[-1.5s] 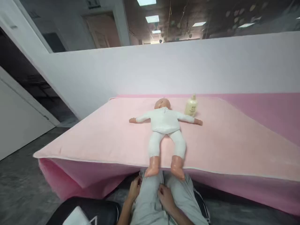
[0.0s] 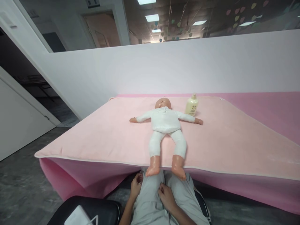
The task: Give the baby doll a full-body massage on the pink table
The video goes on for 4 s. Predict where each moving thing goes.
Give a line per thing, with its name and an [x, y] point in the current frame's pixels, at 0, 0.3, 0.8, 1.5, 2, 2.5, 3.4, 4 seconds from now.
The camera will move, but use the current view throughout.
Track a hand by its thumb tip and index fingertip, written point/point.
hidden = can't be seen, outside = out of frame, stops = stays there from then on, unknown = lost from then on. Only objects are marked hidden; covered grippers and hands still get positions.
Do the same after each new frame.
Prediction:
left hand: [144, 180]/[144, 178] [143, 181]/[143, 180] [142, 183]/[144, 185] [145, 181]/[146, 184] [143, 183]/[146, 181] unknown
right hand: [160, 191]/[161, 193] [162, 192]/[161, 193] [159, 211]/[161, 217] [178, 171]/[171, 172] [177, 156]/[173, 149] [175, 155]/[175, 144] [157, 108]/[171, 99] [157, 112]/[171, 101]

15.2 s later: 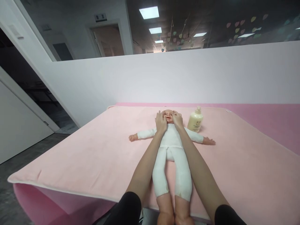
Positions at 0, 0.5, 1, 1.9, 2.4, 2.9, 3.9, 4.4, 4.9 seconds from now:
left hand: [164, 116]/[165, 113] [170, 116]/[170, 113] [168, 112]/[167, 109] [169, 112]/[167, 109] [165, 113]/[168, 109] [165, 113]/[167, 110] [170, 122]/[165, 113] [169, 121]/[165, 113] [168, 120]/[166, 114]
right hand: [172, 113]/[173, 111] [171, 113]/[174, 110] [172, 113]/[173, 110] [174, 113]/[174, 111] [175, 114]/[174, 111] [175, 114]/[174, 111] [171, 121]/[176, 114] [170, 122]/[176, 115] [172, 120]/[176, 115]

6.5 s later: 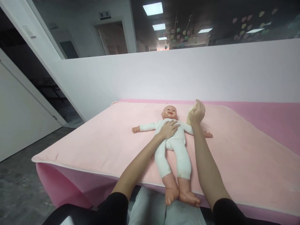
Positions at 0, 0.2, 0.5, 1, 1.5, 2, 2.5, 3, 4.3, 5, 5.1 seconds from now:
left hand: [178, 128]/[181, 126] [176, 133]/[177, 127] [176, 135]/[174, 125] [167, 126]/[163, 121] [158, 129]/[165, 124] [171, 136]/[177, 138] [164, 126]/[165, 122] [159, 127]/[163, 123] [159, 126]/[163, 122] [167, 129]/[171, 130] [172, 132]/[175, 135]
right hand: [194, 110]/[194, 100] [183, 112]/[179, 106] [175, 127]/[172, 124] [172, 129]/[168, 127] [167, 127]/[168, 121] [176, 124]/[175, 121] [168, 130]/[165, 132] [165, 129]/[164, 124] [164, 131]/[163, 136] [175, 124]/[173, 121] [177, 124]/[175, 121]

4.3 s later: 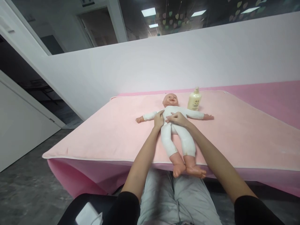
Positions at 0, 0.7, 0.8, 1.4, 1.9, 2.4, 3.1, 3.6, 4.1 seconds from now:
left hand: [162, 114]/[165, 110] [170, 115]/[173, 116] [175, 117]/[178, 120] [166, 114]/[166, 110] [162, 114]/[159, 111] [150, 113]/[149, 115] [142, 113]/[141, 114] [138, 112]/[135, 113] [151, 112]/[138, 109]
right hand: [167, 117]/[167, 122] [177, 111]/[175, 108] [179, 111]/[176, 108] [172, 119]/[167, 121] [173, 112]/[174, 108] [191, 112]/[195, 114] [207, 114]/[208, 112] [209, 115]/[214, 113] [204, 112]/[206, 112]

